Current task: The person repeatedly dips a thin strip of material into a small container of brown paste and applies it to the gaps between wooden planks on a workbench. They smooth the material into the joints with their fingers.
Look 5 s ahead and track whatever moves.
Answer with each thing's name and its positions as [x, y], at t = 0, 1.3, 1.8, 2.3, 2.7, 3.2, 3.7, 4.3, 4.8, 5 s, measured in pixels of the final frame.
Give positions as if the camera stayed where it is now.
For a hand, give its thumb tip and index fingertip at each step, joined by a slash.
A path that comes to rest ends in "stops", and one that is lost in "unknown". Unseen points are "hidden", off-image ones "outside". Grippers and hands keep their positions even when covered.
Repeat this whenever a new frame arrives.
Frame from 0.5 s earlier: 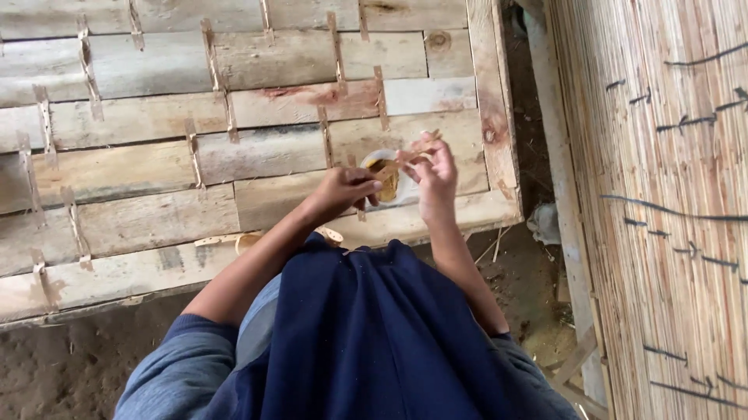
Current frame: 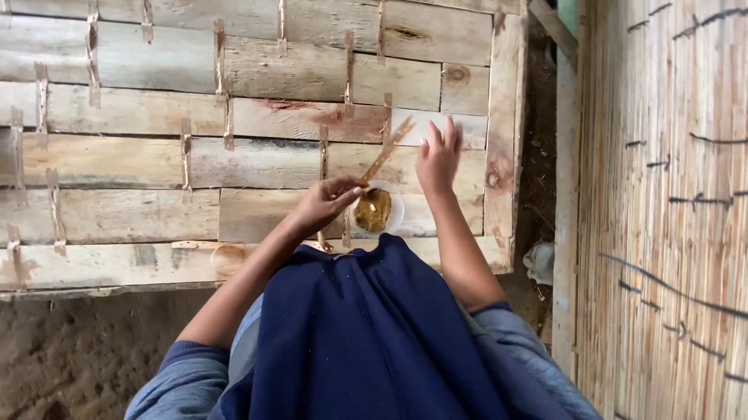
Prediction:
thin brown paper tape strip: [376, 163] [335, 118] [337, 118] [332, 118] [365, 175] [375, 214] [374, 204] [359, 217] [328, 231] [336, 245]
left hand: [365, 191]/[367, 184] [326, 127]/[330, 115] [327, 123]/[329, 115] [325, 131]/[328, 113] [372, 172]/[376, 163] [371, 228]/[364, 203] [357, 221]/[359, 235] [363, 236]/[361, 246] [305, 257]/[328, 256] [332, 260]/[342, 244]
right hand: [424, 140]/[431, 122] [400, 75]/[402, 62] [384, 89]/[381, 78] [410, 98]/[409, 86] [370, 165]/[369, 155] [401, 194]/[397, 192] [442, 180]/[455, 173] [377, 239]/[363, 211] [382, 229]/[368, 212] [357, 214]/[314, 207]

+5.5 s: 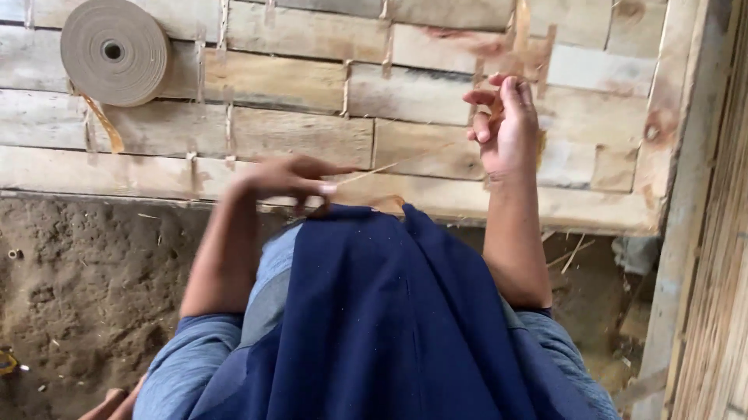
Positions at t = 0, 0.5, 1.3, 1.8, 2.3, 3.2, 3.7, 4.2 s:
thin brown paper tape strip: [427, 154] [362, 140] [343, 138] [374, 128] [373, 129] [372, 137] [372, 138] [373, 148]
left hand: [331, 194]/[358, 170] [357, 117]/[363, 113] [347, 119]/[345, 120] [374, 111]/[372, 109] [374, 93]/[377, 89] [375, 101]/[379, 99] [359, 109]/[372, 107] [377, 138]/[383, 113]
right hand: [509, 79]/[496, 85] [354, 167]/[347, 169] [376, 154]/[379, 137] [362, 147]/[367, 150] [372, 157]/[371, 163] [368, 165]/[374, 168] [370, 168]/[376, 174] [369, 168]/[373, 180]

